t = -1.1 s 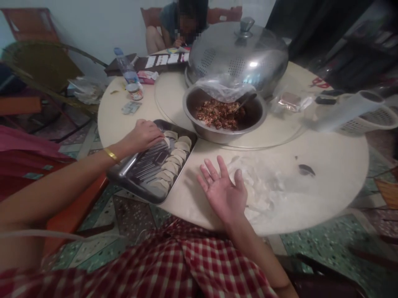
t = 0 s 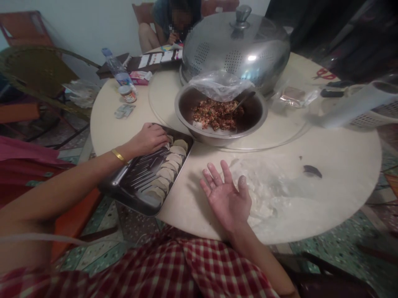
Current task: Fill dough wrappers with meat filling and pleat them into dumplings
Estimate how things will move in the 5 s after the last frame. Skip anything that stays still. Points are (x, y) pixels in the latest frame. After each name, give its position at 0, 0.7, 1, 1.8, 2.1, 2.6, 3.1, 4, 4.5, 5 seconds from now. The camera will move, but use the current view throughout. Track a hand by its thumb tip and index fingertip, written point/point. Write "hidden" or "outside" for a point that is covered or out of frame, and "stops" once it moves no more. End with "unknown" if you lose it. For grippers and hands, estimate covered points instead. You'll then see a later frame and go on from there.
left hand: (168, 143)/(169, 143) (155, 142)/(150, 145) (156, 141)/(152, 142) (168, 144)/(169, 143) (167, 157)/(171, 151) (230, 220)/(233, 217) (234, 192)/(235, 188) (244, 189)/(241, 189) stops
right hand: (244, 173)/(223, 163) (242, 174)/(223, 165) (241, 174)/(223, 165) (240, 175)/(223, 165) (251, 184)/(235, 171) (300, 240)/(296, 228) (260, 202)/(257, 200) (249, 189)/(245, 186) (250, 191)/(244, 186) (249, 190)/(243, 188)

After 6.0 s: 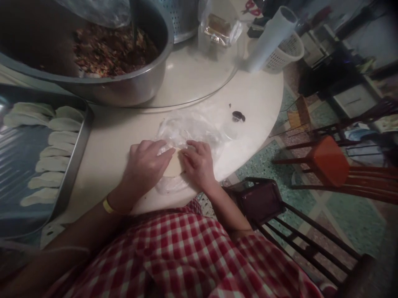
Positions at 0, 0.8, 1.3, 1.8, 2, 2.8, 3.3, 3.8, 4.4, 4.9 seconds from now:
left hand: (170, 155)/(174, 153) (173, 154)/(172, 151) (170, 154)/(172, 152) (170, 160)/(170, 160) (171, 164)/(173, 168) (174, 160)/(172, 167) (175, 161)/(174, 166) (174, 162)/(173, 165) (165, 155)/(168, 155) (161, 148)/(169, 148)
right hand: (183, 154)/(179, 153) (183, 153)/(181, 153) (181, 160)/(178, 160) (178, 159)/(175, 157) (179, 160)/(175, 159) (177, 160)/(176, 160) (178, 157)/(178, 162) (182, 153)/(181, 159) (178, 161)/(173, 160) (173, 189)/(166, 188)

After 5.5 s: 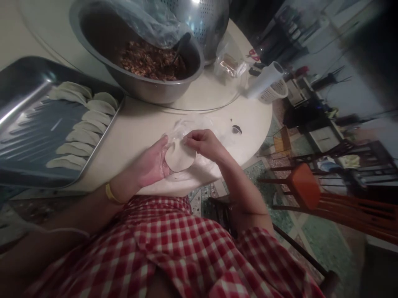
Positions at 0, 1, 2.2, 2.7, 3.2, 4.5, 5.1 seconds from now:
round dough wrapper: (180, 155) (158, 158) (170, 144) (157, 127) (143, 127) (147, 131) (147, 131)
metal spoon: (180, 47) (180, 47) (180, 47) (180, 47) (181, 52) (171, 71) (169, 72)
left hand: (170, 137)/(189, 142) (132, 128)/(172, 130) (152, 121)/(182, 126) (148, 110)/(163, 105) (138, 116)/(150, 105) (134, 118)/(152, 112) (135, 121)/(150, 111)
right hand: (182, 140)/(184, 145) (162, 189)/(159, 184) (180, 132)/(183, 137) (182, 69)/(180, 63) (186, 41)/(189, 33) (175, 46)/(176, 60) (171, 48)/(173, 64)

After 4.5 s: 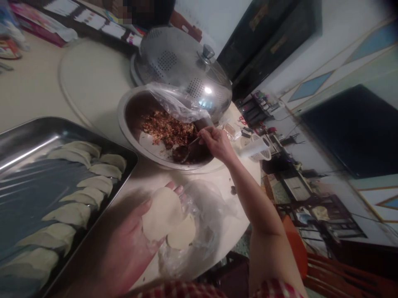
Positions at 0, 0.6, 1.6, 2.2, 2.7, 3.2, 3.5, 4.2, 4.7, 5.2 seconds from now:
round dough wrapper: (162, 214) (162, 214) hidden hidden (165, 206) (166, 204) (166, 203) (165, 205) (163, 204) (162, 202)
metal spoon: (192, 144) (190, 145) (205, 139) (175, 222) (169, 237) (195, 200) (198, 193) (192, 217) (189, 227) (202, 213)
right hand: (201, 130)/(198, 137) (198, 131)/(195, 139) (231, 119)/(220, 131) (184, 255)/(182, 266) (211, 257)/(193, 261) (232, 207)/(223, 204) (224, 197)/(217, 195) (227, 243)/(217, 238) (226, 260)/(215, 255) (246, 239)/(241, 235)

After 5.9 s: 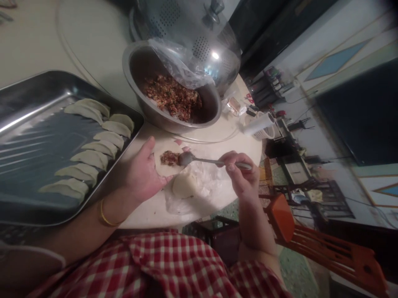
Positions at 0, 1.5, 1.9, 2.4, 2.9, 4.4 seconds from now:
round dough wrapper: (169, 159) (168, 159) (168, 160) (186, 185) (194, 193) (189, 191)
metal spoon: (206, 161) (192, 98) (203, 85) stops
left hand: (157, 139)/(177, 140) (156, 145)/(177, 143) (155, 144)/(178, 144) (180, 161)/(197, 164) (189, 172)/(203, 174) (176, 165)/(205, 169)
right hand: (227, 165)/(225, 168) (201, 79)/(199, 91) (212, 70)/(211, 74) (261, 178)/(254, 171) (234, 170)/(228, 170) (184, 239)/(186, 210)

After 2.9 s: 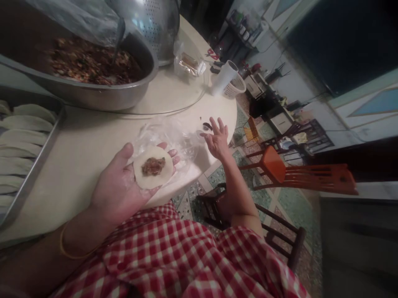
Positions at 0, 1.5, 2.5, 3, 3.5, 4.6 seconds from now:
round dough wrapper: (153, 167) (137, 165) (154, 169) (157, 175) (142, 173) (135, 160)
left hand: (134, 147)/(160, 146) (101, 141)/(148, 137) (129, 146)/(161, 145) (134, 150)/(165, 146) (117, 148)/(161, 143) (96, 142)/(140, 133)
right hand: (202, 135)/(199, 138) (153, 212)/(145, 185) (203, 132)/(199, 136) (163, 170)/(154, 157) (125, 205)/(120, 170) (125, 220)/(119, 182)

